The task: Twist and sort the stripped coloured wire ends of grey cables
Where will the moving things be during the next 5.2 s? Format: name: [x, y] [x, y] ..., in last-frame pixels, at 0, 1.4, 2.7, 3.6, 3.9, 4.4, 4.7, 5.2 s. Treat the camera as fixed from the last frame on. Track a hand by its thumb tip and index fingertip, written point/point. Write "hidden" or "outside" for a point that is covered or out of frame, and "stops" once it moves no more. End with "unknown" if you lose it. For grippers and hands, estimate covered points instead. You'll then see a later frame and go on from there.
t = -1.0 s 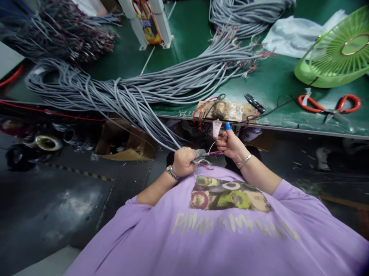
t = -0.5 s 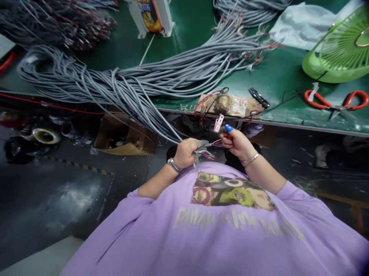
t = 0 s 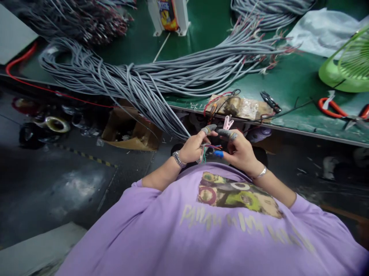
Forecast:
small bunch of grey cables with stripped ends: [204, 145] [214, 136] [212, 144] [210, 149] [207, 149] [214, 136] [216, 136] [203, 150]
left hand: [213, 148]/[215, 128] [220, 138]/[219, 134] [217, 149]/[216, 146] [214, 153]/[212, 151] [211, 153]/[212, 148] [219, 139]/[220, 136] [222, 139]/[219, 138] [207, 153]/[208, 149]
right hand: [216, 152]/[217, 135] [232, 120]/[227, 134] [237, 113]/[227, 128] [217, 147]/[223, 150] [238, 120]/[239, 132] [236, 113]/[230, 130] [234, 112]/[226, 128] [232, 126]/[227, 135]

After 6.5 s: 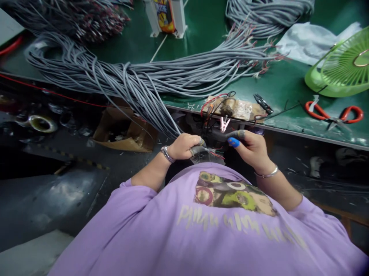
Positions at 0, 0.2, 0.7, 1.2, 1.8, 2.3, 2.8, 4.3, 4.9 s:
small bunch of grey cables with stripped ends: [202, 149] [202, 148] [203, 147] [204, 150] [210, 134] [212, 135] [209, 142] [207, 145] [195, 152]
left hand: [204, 149]/[201, 148] [204, 149]/[201, 150] [205, 147]/[200, 149] [206, 154]/[205, 152] [213, 135]/[213, 133] [215, 136]/[214, 135] [212, 143]/[212, 142] [210, 146]/[209, 145] [196, 155]/[198, 152]
right hand: [229, 140]/[226, 141] [209, 148]/[210, 147] [210, 154]/[211, 152] [215, 136]/[222, 141] [230, 113]/[220, 129] [227, 110]/[222, 125] [235, 113]/[224, 130] [231, 111]/[220, 125] [230, 117]/[229, 131]

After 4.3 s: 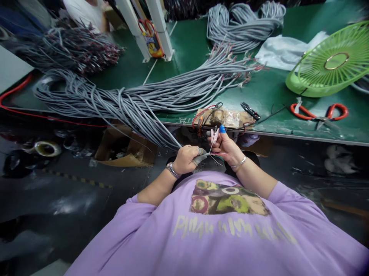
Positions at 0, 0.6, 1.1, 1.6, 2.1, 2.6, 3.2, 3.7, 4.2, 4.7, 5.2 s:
small bunch of grey cables with stripped ends: [202, 156] [193, 163] [192, 153] hidden hidden hidden hidden hidden hidden hidden hidden
grey cable with stripped coloured ends: hidden hidden [186, 114] [203, 145] [201, 161] [205, 156] [202, 157] [200, 169] [206, 152] [207, 147] [206, 154]
left hand: [204, 157]/[204, 156] [193, 167]/[195, 162] [188, 119]/[192, 111] [209, 149]/[204, 148] [196, 163]/[195, 166] [206, 157]/[205, 157] [205, 158]/[205, 159] [203, 172]/[202, 172] [209, 153]/[209, 151] [213, 149]/[213, 148] [211, 155]/[211, 155]
right hand: [220, 121]/[212, 135] [221, 127]/[222, 139] [243, 115]/[240, 118] [241, 116]/[238, 118] [220, 152]/[219, 154] [219, 148]/[222, 148] [215, 165]/[213, 166] [211, 169]/[208, 170] [222, 127]/[215, 141] [217, 121]/[214, 136] [223, 125]/[214, 138]

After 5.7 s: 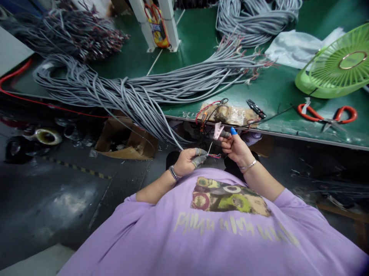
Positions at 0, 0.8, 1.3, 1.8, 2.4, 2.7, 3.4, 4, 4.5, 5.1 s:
grey cable with stripped coloured ends: [202, 156] [208, 141] [209, 142] [198, 154] [202, 146] [202, 146] hidden hidden hidden hidden
small bunch of grey cables with stripped ends: hidden hidden hidden hidden [191, 94] [181, 92] [194, 155] [202, 156] [203, 157] [197, 152]
left hand: [206, 157]/[207, 157] [213, 143]/[212, 141] [215, 145]/[214, 144] [201, 147]/[202, 142] [195, 97]/[190, 98] [202, 99]/[196, 105] [196, 158]/[190, 168] [202, 158]/[201, 161] [203, 163]/[201, 164] [201, 149]/[201, 152]
right hand: [231, 124]/[225, 137] [224, 118]/[218, 133] [227, 117]/[217, 132] [226, 125]/[223, 136] [221, 136]/[224, 140] [214, 139]/[218, 143] [206, 154]/[204, 150] [207, 152]/[208, 148] [204, 160]/[205, 156] [207, 152]/[209, 151]

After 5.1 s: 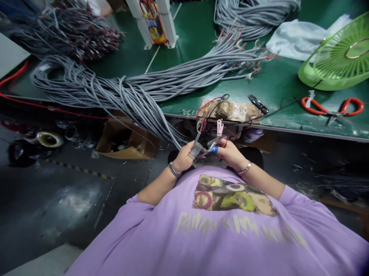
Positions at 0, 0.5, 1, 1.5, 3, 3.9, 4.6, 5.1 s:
small bunch of grey cables with stripped ends: [199, 150] [200, 154] [196, 154] [188, 155] [207, 138] [204, 147] [205, 150] [207, 155]
left hand: [203, 147]/[203, 150] [206, 159]/[203, 155] [199, 161]/[198, 160] [189, 160]/[188, 162] [213, 138]/[213, 137] [210, 150]/[209, 148] [209, 156]/[208, 156] [214, 161]/[211, 160]
right hand: [209, 150]/[211, 149] [210, 155]/[214, 156] [206, 149]/[214, 156] [203, 161]/[195, 153] [226, 113]/[218, 130] [230, 116]/[220, 132] [218, 149]/[216, 145] [214, 151]/[217, 150]

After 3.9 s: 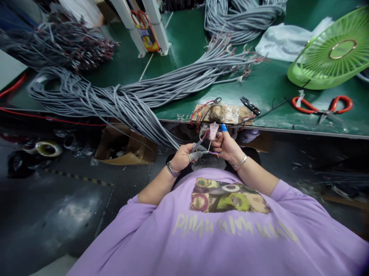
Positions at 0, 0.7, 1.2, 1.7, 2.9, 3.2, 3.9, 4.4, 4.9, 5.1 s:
small bunch of grey cables with stripped ends: [199, 151] [201, 153] [202, 159] [194, 150] [197, 150] [202, 144] [203, 149] [199, 160] [191, 155] [191, 155]
left hand: [204, 154]/[204, 152] [205, 159]/[204, 160] [209, 165]/[207, 163] [194, 150]/[195, 153] [199, 150]/[200, 150] [207, 145]/[205, 144] [210, 149]/[207, 151] [205, 162]/[202, 161] [186, 120]/[186, 113] [179, 104]/[178, 90]
right hand: [223, 120]/[215, 135] [212, 153]/[211, 148] [209, 154]/[212, 153] [216, 151]/[215, 144] [212, 142]/[215, 146] [215, 120]/[218, 133] [221, 119]/[216, 135] [221, 123]/[219, 137] [219, 132]/[218, 139] [217, 136]/[218, 141]

